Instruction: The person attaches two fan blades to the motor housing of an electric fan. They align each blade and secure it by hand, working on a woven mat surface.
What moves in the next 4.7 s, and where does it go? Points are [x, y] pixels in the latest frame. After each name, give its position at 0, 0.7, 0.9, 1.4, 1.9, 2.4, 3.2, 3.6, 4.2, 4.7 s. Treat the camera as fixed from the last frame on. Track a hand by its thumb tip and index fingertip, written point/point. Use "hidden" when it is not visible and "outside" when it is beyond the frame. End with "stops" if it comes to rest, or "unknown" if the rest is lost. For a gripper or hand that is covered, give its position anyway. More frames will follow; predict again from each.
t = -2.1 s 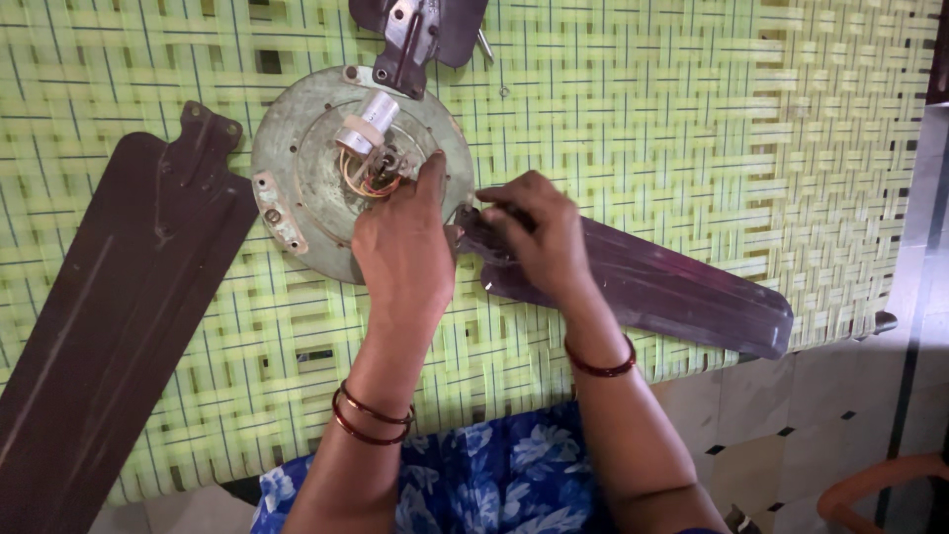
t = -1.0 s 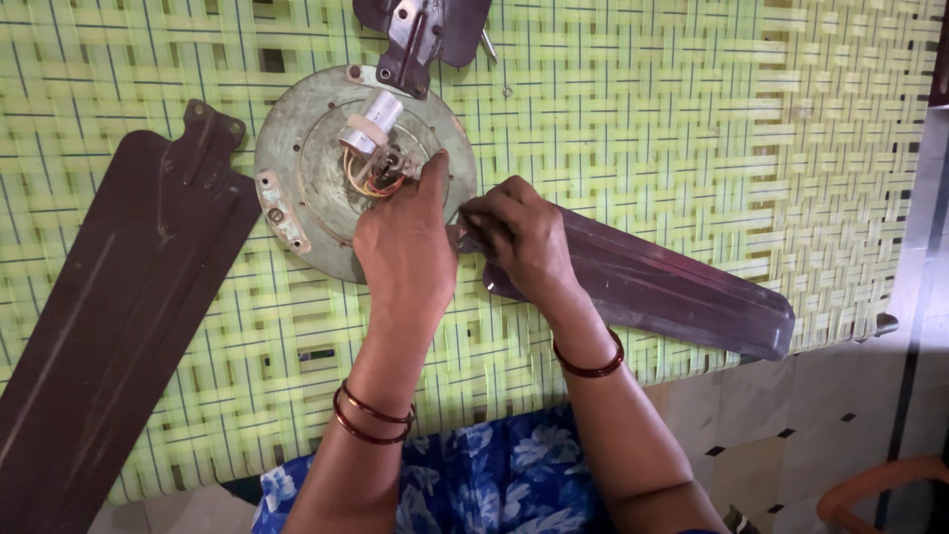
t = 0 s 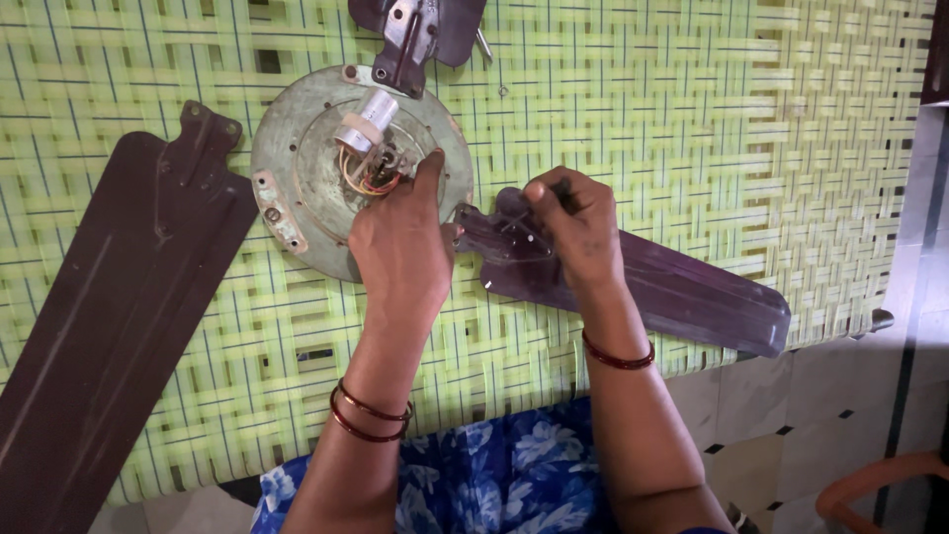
small black-handled screwdriver: [546, 194] [521, 194] [522, 197] [519, 206] [493, 221] [497, 207] [504, 204] [518, 201] [526, 206] [518, 205]
right hand: [533, 183]/[527, 198] [516, 205]/[516, 188] [513, 202]/[509, 192] [507, 207]/[507, 195] [485, 227]/[480, 201] [495, 213]/[486, 198] [503, 204]/[499, 193] [519, 204]/[521, 184] [514, 195]/[532, 203] [540, 201]/[536, 196]

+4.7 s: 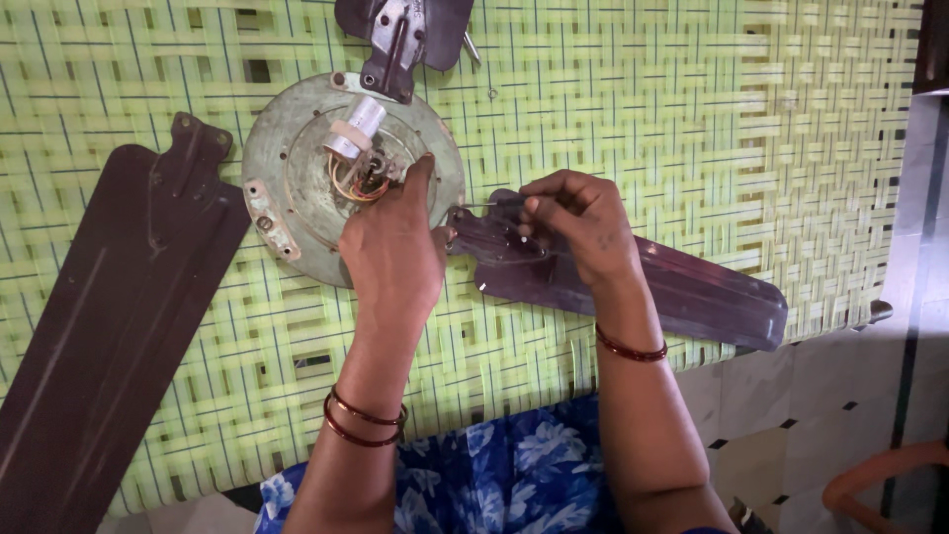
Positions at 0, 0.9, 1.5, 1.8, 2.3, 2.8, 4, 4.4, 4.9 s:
small black-handled screwdriver: [510, 203] [519, 201] [511, 209] [506, 205] [485, 214] [504, 212] [506, 212] [504, 207] [520, 210]
right hand: [533, 199]/[529, 193] [521, 205]/[521, 194] [514, 212]/[505, 201] [509, 208]/[503, 198] [491, 215]/[476, 190] [488, 205]/[502, 202] [492, 202]/[498, 196] [511, 209]/[507, 197] [502, 202]/[516, 201]

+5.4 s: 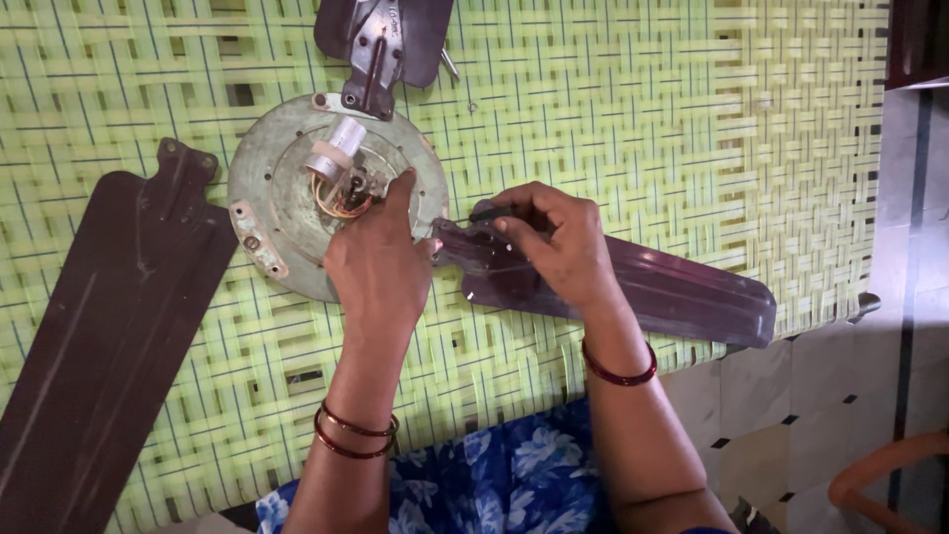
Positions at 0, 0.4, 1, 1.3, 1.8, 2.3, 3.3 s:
right hand: [500, 221]/[497, 205] [488, 218]/[496, 215] [499, 216]/[512, 215] [489, 212]/[495, 206] [507, 217]/[498, 207] [496, 216]/[488, 201] [504, 201]/[512, 203]

